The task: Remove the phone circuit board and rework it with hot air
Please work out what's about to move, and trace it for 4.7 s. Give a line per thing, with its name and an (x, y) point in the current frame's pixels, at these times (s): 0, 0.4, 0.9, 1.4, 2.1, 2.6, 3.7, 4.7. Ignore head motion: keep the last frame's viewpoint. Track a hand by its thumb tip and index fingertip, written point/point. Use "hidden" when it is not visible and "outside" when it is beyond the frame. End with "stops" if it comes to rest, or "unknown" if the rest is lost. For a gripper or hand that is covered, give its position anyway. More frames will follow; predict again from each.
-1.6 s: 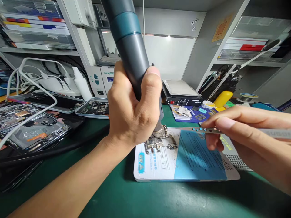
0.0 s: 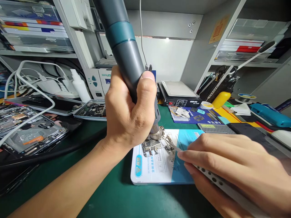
gray and teal hot air gun: (129, 59) (128, 58) (129, 58) (124, 55) (130, 59) stops
metal tweezers: hidden (202, 169) (202, 169) (203, 170) (206, 171) (205, 171) (219, 177) (217, 160)
left hand: (152, 76)/(147, 82) (152, 76)/(147, 82) (153, 76)/(149, 82) (147, 74)/(147, 79) (153, 78)/(147, 82) (153, 81)/(148, 82) (155, 78)/(149, 81) (155, 80)/(145, 81)

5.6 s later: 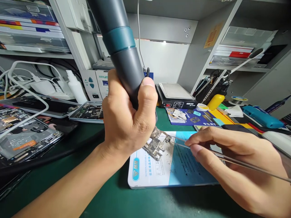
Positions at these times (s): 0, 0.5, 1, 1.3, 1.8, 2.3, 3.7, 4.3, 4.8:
gray and teal hot air gun: (127, 64) (121, 62) (130, 67) (122, 62) (126, 63) (128, 64) (131, 64) (135, 62) (121, 53)
metal tweezers: (221, 157) (221, 157) (221, 153) (224, 159) (225, 171) (218, 175) hidden hidden (226, 134)
phone circuit board: (156, 143) (156, 144) (157, 154) (160, 154) stops
left hand: (152, 81)/(141, 86) (147, 78)/(137, 85) (152, 79)/(143, 92) (146, 77)/(140, 85) (150, 82)/(146, 83) (150, 85)/(150, 83) (157, 84)/(143, 90) (161, 82)/(140, 91) (146, 76)/(147, 80)
right hand: (194, 147)/(190, 154) (194, 146)/(191, 153) (191, 141)/(188, 149) (197, 146)/(192, 152) (201, 152)/(192, 157) (202, 160)/(190, 167) unknown

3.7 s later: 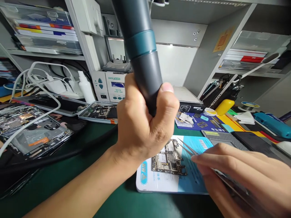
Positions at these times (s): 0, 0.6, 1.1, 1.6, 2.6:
gray and teal hot air gun: (146, 68) (151, 66) (139, 58) (141, 61) (121, 68)
metal tweezers: hidden hidden (242, 142) (210, 125) (211, 141)
left hand: (171, 88)/(156, 93) (176, 86)/(153, 95) (162, 81)/(162, 84) (163, 79)/(163, 88) (132, 80)/(146, 90)

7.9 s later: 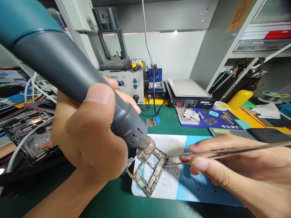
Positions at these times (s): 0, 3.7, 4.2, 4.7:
gray and teal hot air gun: (61, 68) (89, 73) (91, 80) (92, 86)
metal tweezers: (225, 153) (224, 149) (213, 145) (208, 145)
phone circuit board: (147, 169) (157, 161) (174, 167) (173, 169)
left hand: (101, 90)/(118, 90) (111, 104)/(126, 96) unknown
right hand: (190, 159)/(192, 160) (189, 150)/(188, 159) stops

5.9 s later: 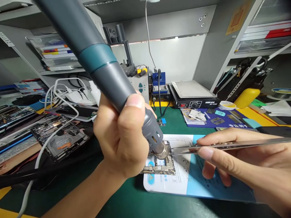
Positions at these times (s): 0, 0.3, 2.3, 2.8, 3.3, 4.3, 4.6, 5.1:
gray and teal hot air gun: (113, 84) (111, 80) (115, 84) (102, 79) (92, 93) (65, 61) (72, 64) (82, 69)
metal tweezers: (230, 146) (226, 147) hidden hidden (238, 159) (187, 146) (187, 140) (196, 145)
phone circuit board: (159, 159) (159, 159) (159, 159) (159, 159) (159, 159) (152, 151) (155, 144) (159, 144)
left hand: (140, 96)/(143, 98) (143, 99)/(144, 99) (141, 98)/(143, 99) (129, 95)/(132, 95) (105, 93)/(116, 90) (94, 74)/(107, 79) unknown

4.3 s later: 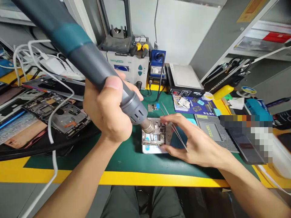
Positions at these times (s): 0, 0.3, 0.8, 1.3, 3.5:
gray and teal hot air gun: (90, 62) (95, 65) (102, 68) (108, 71) hidden
metal tweezers: (175, 129) (177, 126) (182, 131) (179, 133) (192, 134)
right hand: (165, 147)/(161, 120) (168, 148)/(167, 116) (168, 153)/(171, 118) (169, 150)/(167, 124) (175, 134)/(180, 139)

